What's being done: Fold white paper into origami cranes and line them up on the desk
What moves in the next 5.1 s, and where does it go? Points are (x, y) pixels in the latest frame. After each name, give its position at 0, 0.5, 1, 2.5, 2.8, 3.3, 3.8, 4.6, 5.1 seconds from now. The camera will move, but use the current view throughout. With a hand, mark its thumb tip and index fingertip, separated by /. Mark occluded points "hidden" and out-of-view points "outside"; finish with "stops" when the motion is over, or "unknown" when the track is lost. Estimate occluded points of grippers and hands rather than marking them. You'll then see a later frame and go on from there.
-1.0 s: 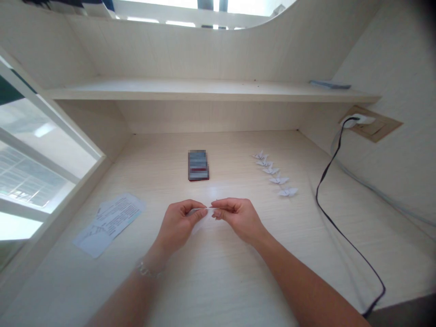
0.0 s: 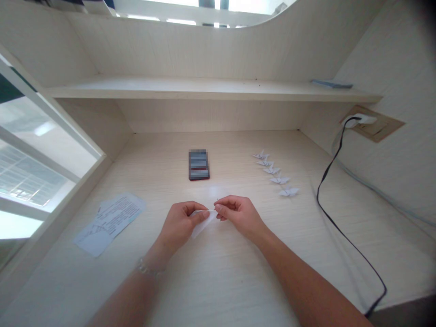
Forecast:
left hand: (211, 212)/(211, 214) (210, 211)/(210, 209) (207, 209)/(207, 208) (205, 203)/(213, 210) (207, 205)/(214, 209) (209, 210)/(213, 206) (209, 212)/(212, 209) (212, 213)/(211, 208) (210, 210)/(208, 206)
right hand: (217, 207)/(214, 206) (218, 205)/(215, 207) (220, 202)/(217, 209) (218, 206)/(217, 209) (218, 206)/(217, 208) (219, 206)/(217, 208) (220, 206)/(217, 207) (214, 213)/(213, 214) (212, 216)/(212, 220)

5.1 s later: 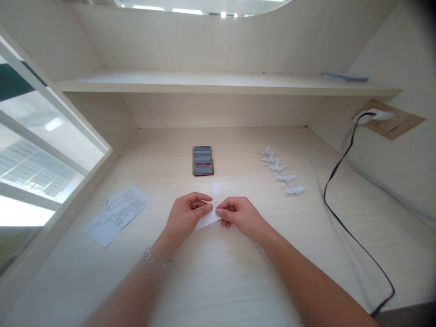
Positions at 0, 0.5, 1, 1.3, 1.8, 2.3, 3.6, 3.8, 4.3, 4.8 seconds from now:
small folded white paper: (210, 218) (210, 217) (208, 217) (208, 216) (208, 216) (208, 214) (208, 214) (210, 216) (214, 222) (199, 207)
left hand: (214, 205)/(212, 201) (215, 206)/(210, 199) (212, 206)/(208, 197) (212, 205)/(209, 197) (211, 204)/(208, 196) (210, 202)/(208, 195) (209, 200)/(209, 193) (213, 206)/(209, 200) (215, 209)/(207, 199) (197, 195)/(186, 188)
right hand: (216, 211)/(216, 215) (215, 210)/(217, 215) (215, 212)/(216, 217) (214, 215)/(216, 218) (216, 214)/(215, 218) (215, 218)/(215, 220) (219, 210)/(216, 213) (218, 211)/(215, 215) (219, 215)/(219, 219) (225, 210)/(223, 212)

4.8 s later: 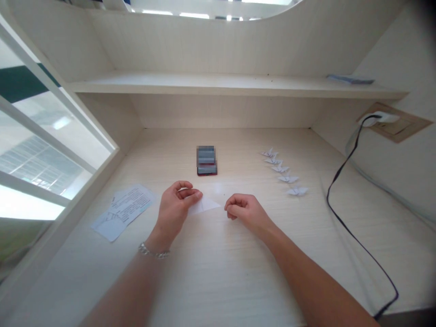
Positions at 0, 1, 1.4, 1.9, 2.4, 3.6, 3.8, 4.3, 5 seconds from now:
small folded white paper: (204, 205) (217, 218) (210, 203) (221, 224) (221, 224) (220, 205) (220, 210) (217, 213) (217, 215)
left hand: (202, 194)/(191, 186) (220, 209)/(214, 205) (207, 196)/(203, 190) (219, 214)/(222, 218) (221, 210)/(223, 213) (217, 205)/(219, 204) (218, 205)/(220, 202) stops
right hand: (229, 209)/(227, 211) (224, 213)/(223, 218) (227, 202)/(226, 203) (228, 206)/(228, 209) (227, 205)/(227, 208) (227, 203)/(228, 206) (226, 207)/(227, 209) (226, 209)/(220, 203) (223, 210)/(221, 207)

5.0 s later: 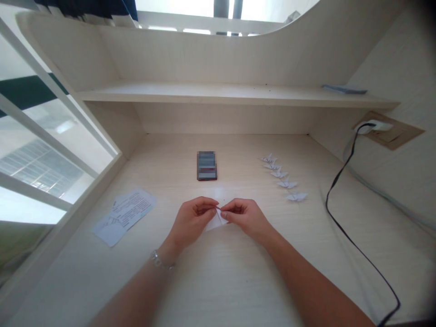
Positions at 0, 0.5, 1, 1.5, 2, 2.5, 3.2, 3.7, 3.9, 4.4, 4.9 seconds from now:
small folded white paper: (217, 220) (215, 221) (216, 222) (215, 223) (215, 221) (216, 221) (216, 210) stops

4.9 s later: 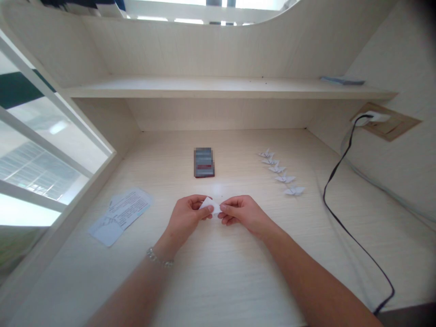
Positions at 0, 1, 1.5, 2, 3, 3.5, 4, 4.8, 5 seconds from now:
small folded white paper: (211, 205) (210, 203) (211, 203) (211, 204) (211, 205) (217, 210) (218, 216) (210, 208) (206, 203)
left hand: (216, 210)/(214, 203) (214, 206)/(211, 197) (213, 205)/(212, 198) (214, 206)/(214, 200) (216, 210)/(214, 201) (220, 212)/(219, 204) (221, 211)/(219, 213) (210, 200)/(209, 206) (205, 197)/(204, 201)
right hand: (220, 207)/(220, 211) (223, 204)/(224, 212) (225, 205)/(226, 218) (222, 208)/(224, 217) (224, 209)/(224, 218) (220, 208)/(222, 213) (220, 209)/(222, 214) (222, 209)/(223, 214) (224, 206)/(226, 210)

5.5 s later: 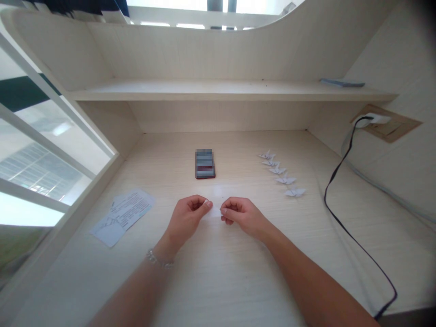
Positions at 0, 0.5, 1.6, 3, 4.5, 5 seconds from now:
small folded white paper: (215, 211) (217, 216) (215, 205) (226, 222) (219, 216) (226, 214)
left hand: (214, 204)/(213, 209) (219, 206)/(218, 213) (211, 199)/(211, 202) (216, 219)/(220, 224) (217, 208)/(218, 213) (219, 209)/(220, 216)
right hand: (223, 212)/(222, 215) (225, 216)/(225, 218) (226, 203)/(226, 205) (225, 207)/(228, 211) (224, 206)/(226, 208) (229, 199)/(231, 203)

